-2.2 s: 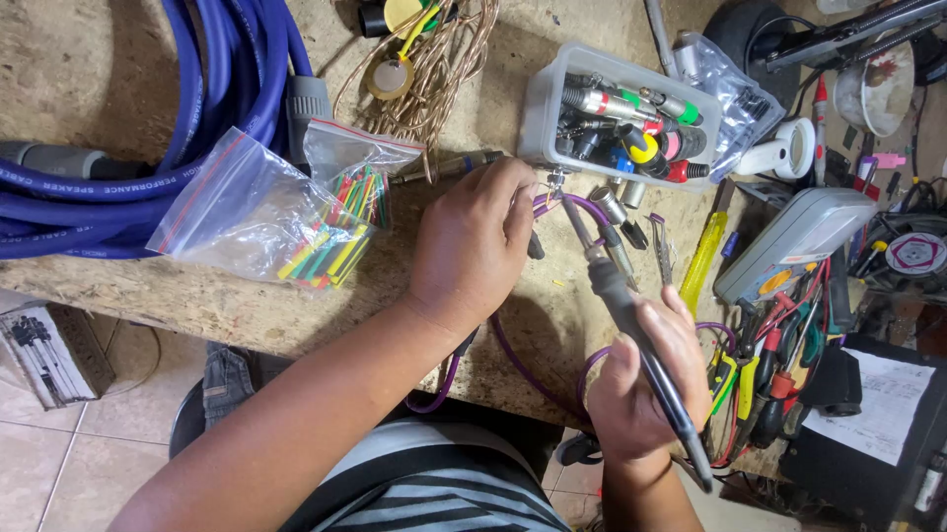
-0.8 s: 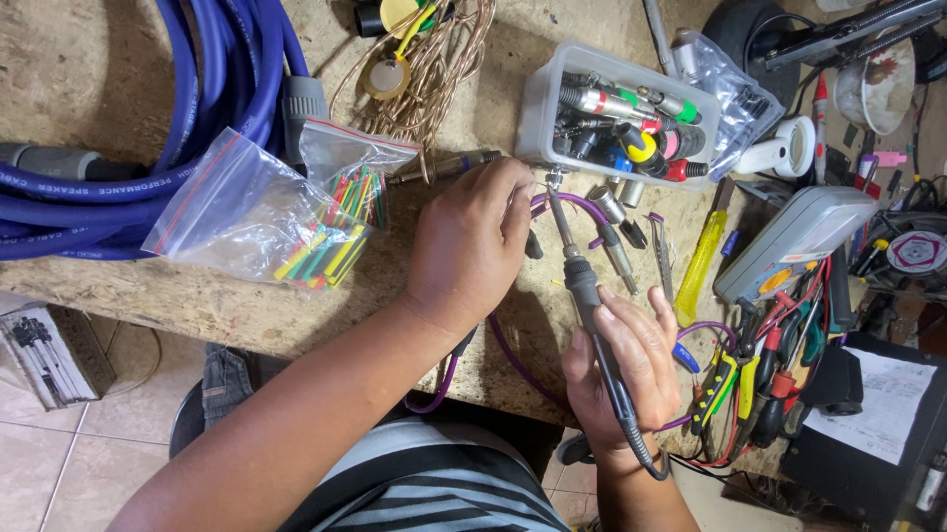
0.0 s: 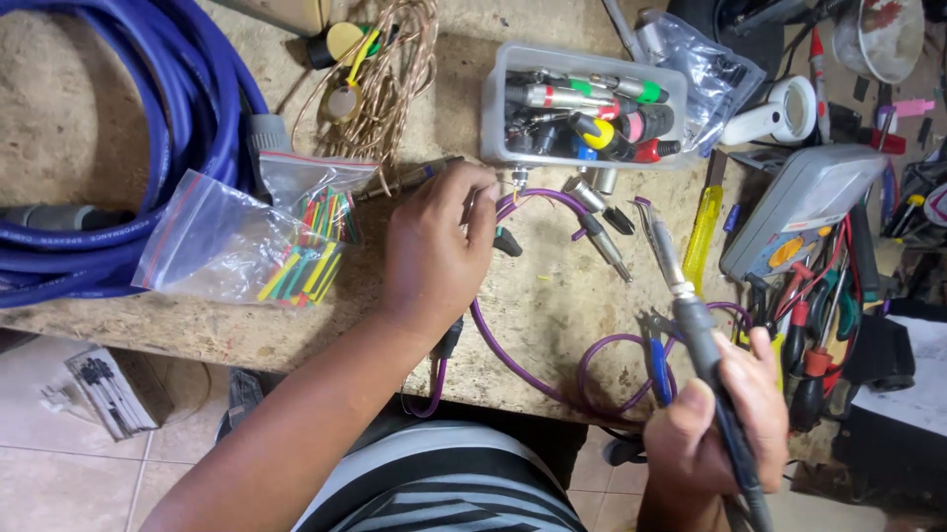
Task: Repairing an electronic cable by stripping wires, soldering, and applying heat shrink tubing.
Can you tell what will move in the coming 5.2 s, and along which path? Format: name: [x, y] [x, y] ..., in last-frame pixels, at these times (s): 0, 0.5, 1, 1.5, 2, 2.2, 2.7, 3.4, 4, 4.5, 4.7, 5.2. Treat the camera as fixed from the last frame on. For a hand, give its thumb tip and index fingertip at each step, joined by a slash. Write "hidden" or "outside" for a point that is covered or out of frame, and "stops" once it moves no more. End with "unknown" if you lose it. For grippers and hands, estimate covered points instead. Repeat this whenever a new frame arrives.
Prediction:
soldering iron: [701, 343] outside [940, 443] [909, 417] stops
blue-handled flush cutters: [657, 359] [657, 359] [657, 359] [657, 359] [716, 360] [602, 334] hidden hidden [588, 367] outside outside outside
purple cable with connectors: [525, 375] [538, 388] [538, 388] [538, 388] [538, 388] [522, 392] [517, 389] [508, 400] [493, 434] [622, 493] stops
left hand: [486, 194]/[491, 190] [482, 197]/[481, 192] [506, 198]/[504, 196] [496, 207]/[495, 196] [452, 184]/[479, 161] [470, 201]/[477, 199] [468, 208]/[472, 221] [481, 198]/[485, 195] [504, 249]/[501, 251] [778, 358]/[779, 350] [729, 324]/[750, 292] [480, 234]/[489, 212]
right hand: [704, 392]/[733, 372] outside outside/[944, 440] [819, 415]/[833, 420] [716, 388]/[724, 389] [602, 366]/[645, 331] [544, 181]/[558, 196] [534, 198]/[545, 201] [606, 355]/[629, 299] [641, 355]/[715, 294] [702, 330]/[689, 317] [605, 296]/[611, 279]

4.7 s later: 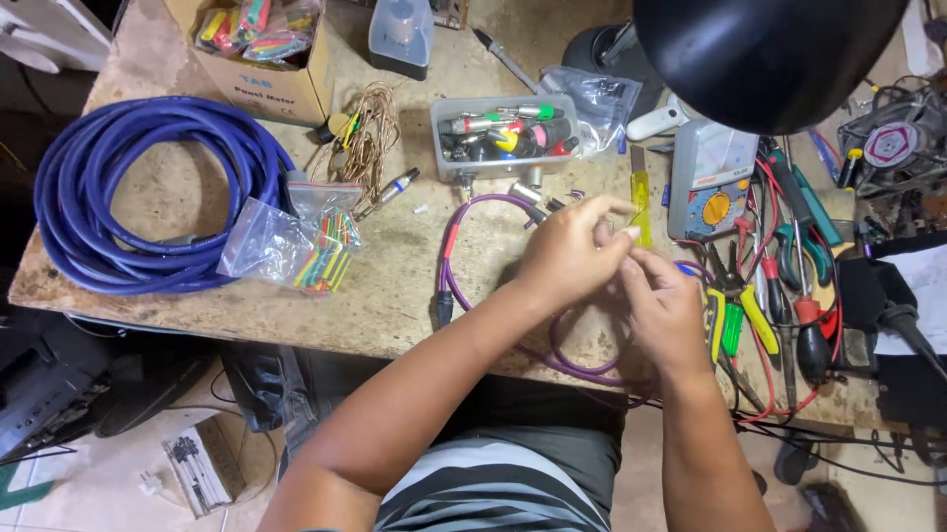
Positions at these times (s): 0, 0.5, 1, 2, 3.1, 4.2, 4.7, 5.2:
purple cable with connectors: [536, 356] [536, 356] [490, 327] [510, 345] [567, 336] [569, 328] stops
red heat shrink tube: [450, 241] [450, 241] [447, 249] hidden [481, 288] hidden hidden hidden
left hand: [623, 241]/[632, 215] [438, 224]/[444, 211] [461, 170]/[465, 163] [497, 251]/[485, 233] [523, 282]/[529, 273] [534, 270]/[530, 273] [522, 285]/[524, 273] [518, 288]/[528, 278]
right hand: [620, 261]/[608, 254] [538, 251]/[540, 238] [453, 191]/[468, 190] [508, 223]/[503, 223] [540, 286]/[543, 258] [533, 287]/[539, 274] [533, 287]/[539, 270] [536, 291]/[542, 278]

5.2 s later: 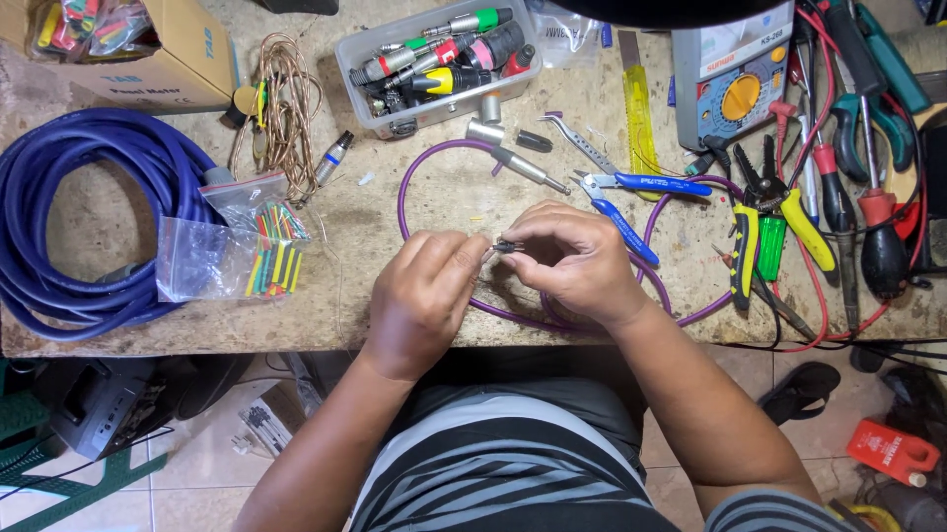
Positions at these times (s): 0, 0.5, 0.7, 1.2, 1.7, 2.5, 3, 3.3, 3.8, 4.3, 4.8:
purple cable with connectors: [512, 316] [515, 316] [516, 316] [514, 316] [517, 317] [514, 315] [511, 320] [493, 313] [479, 338] [472, 313] [587, 332]
left hand: [477, 258]/[487, 243] [489, 252]/[492, 248] [493, 255]/[493, 250] [488, 273]/[494, 264] [489, 273]/[488, 262] [480, 259]/[469, 244] [458, 226]/[444, 215] [446, 222]/[450, 217] [424, 236]/[421, 225] [438, 250]/[453, 237] [444, 258]/[455, 255]
right hand: [503, 255]/[506, 238] [500, 260]/[504, 245] [502, 258]/[505, 243] [500, 281]/[501, 229] [507, 272]/[510, 250] [500, 264]/[501, 219] [498, 241]/[493, 230] [456, 278]/[466, 234] [458, 254]/[454, 234] [448, 263]/[446, 250] [463, 276]/[465, 263]

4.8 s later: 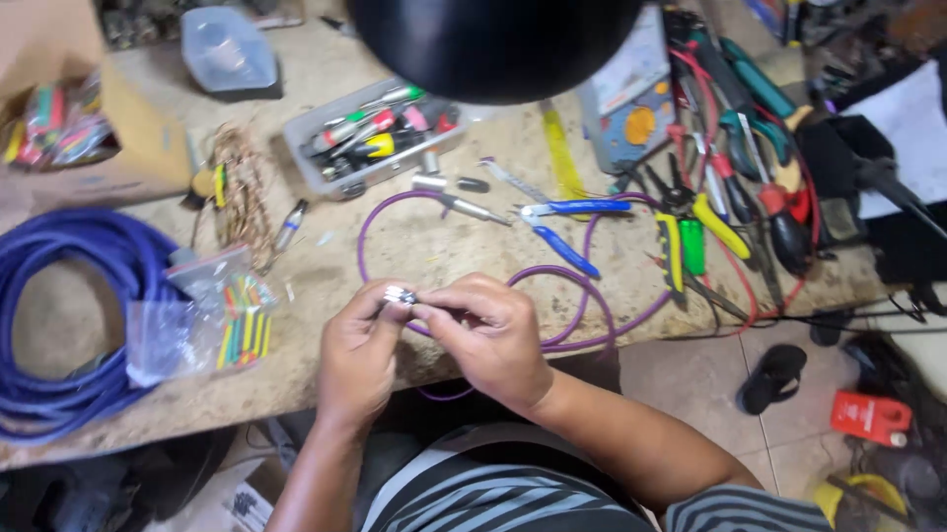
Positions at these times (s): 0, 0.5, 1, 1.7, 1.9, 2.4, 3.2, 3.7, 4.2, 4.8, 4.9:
purple cable with connectors: [540, 343] [522, 322] [517, 345] [514, 340] [510, 341] [507, 341] [500, 342] [489, 342] stops
green lighter: [691, 244] [691, 244] [692, 239] [690, 240] [690, 238] [709, 249] [551, 270] [497, 240] [499, 240] [485, 252] [483, 253]
red heat shrink tube: hidden hidden [453, 297] [433, 302] [430, 302] [410, 295] hidden hidden hidden [408, 261] [410, 259]
left hand: [402, 298]/[412, 293] [476, 304]/[464, 271] [486, 281]/[494, 254] [474, 279]/[474, 275] [468, 279]/[468, 278] [447, 267]/[446, 261] [459, 278]/[452, 264] [440, 270]/[446, 246] [446, 263]/[450, 255] [434, 230]/[414, 212] [437, 228]/[414, 215]
right hand: [419, 310]/[419, 298] [476, 273]/[465, 240] [695, 261]/[706, 242] [690, 260]/[704, 232] [688, 259]/[703, 232] [705, 262]/[717, 241] [551, 267]/[519, 280] [464, 245]/[457, 247] [463, 244]/[460, 258] [476, 209]/[473, 272] [478, 212]/[476, 271]

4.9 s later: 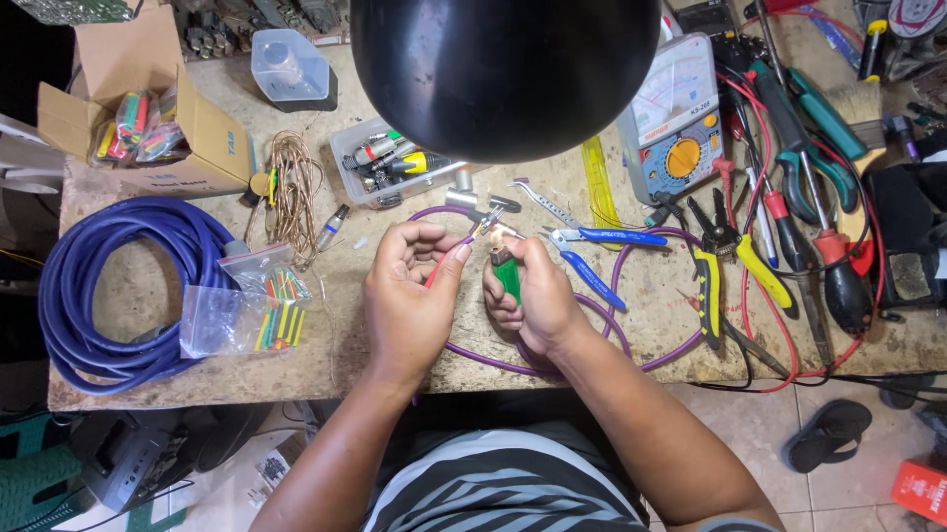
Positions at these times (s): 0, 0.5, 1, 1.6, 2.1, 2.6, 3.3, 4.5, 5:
purple cable with connectors: [500, 364] [501, 363] [502, 364] [501, 365] [500, 364] [558, 377] [475, 367] [485, 375] [490, 371]
green lighter: [506, 275] [503, 275] [504, 276] [503, 278] [555, 257] [576, 249] stops
red heat shrink tube: [434, 275] [442, 280] [439, 282] hidden hidden [432, 279] [486, 299] hidden [515, 339]
left hand: [462, 247]/[441, 233] [471, 257]/[444, 240] [470, 256]/[443, 241] [466, 255]/[439, 241] [459, 263]/[444, 253] [426, 237]/[425, 225] [429, 284]/[430, 265] [469, 349]/[463, 318] [466, 337]/[463, 310]
right hand: [506, 234]/[498, 292] [506, 237]/[494, 292] [507, 238]/[493, 293] [505, 239]/[492, 294] [565, 250]/[543, 233] [443, 377]/[443, 323] [499, 317]/[500, 287] [485, 342]/[475, 333] [522, 344]/[513, 338]

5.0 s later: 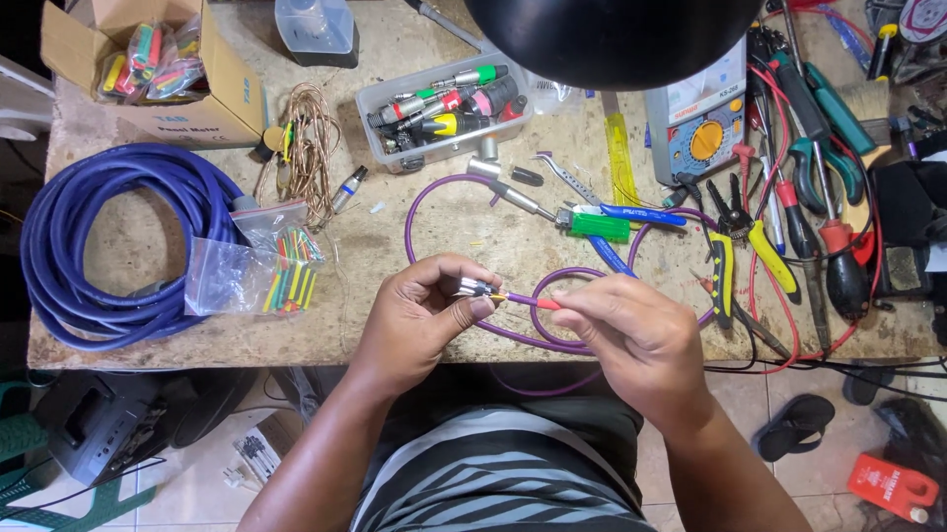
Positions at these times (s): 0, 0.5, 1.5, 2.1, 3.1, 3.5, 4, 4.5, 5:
purple cable with connectors: [518, 337] [517, 338] [515, 336] [514, 335] [520, 331] [525, 334] [586, 343] [678, 367] [683, 366]
green lighter: [596, 225] [596, 225] [596, 225] [596, 225] [596, 225] [596, 225] [625, 202] [815, 331] [796, 326]
red heat shrink tube: [549, 304] [522, 307] [523, 305] [530, 293] [548, 289] [532, 237] [616, 203] [876, 280] [871, 297]
left hand: [492, 304]/[489, 277] [502, 312]/[499, 282] [496, 308]/[503, 288] [505, 294]/[510, 279] [521, 283]/[529, 272] [537, 257]/[540, 238] [607, 215]/[621, 203] [833, 275]/[846, 256] [837, 285]/[838, 275]
right hand: [556, 309]/[547, 303] [541, 315]/[533, 304] [551, 311]/[545, 303] [557, 303]/[548, 295] [565, 300]/[548, 289] [546, 293]/[547, 252] [620, 213]/[624, 188] [876, 297]/[795, 329] [840, 309]/[775, 330]

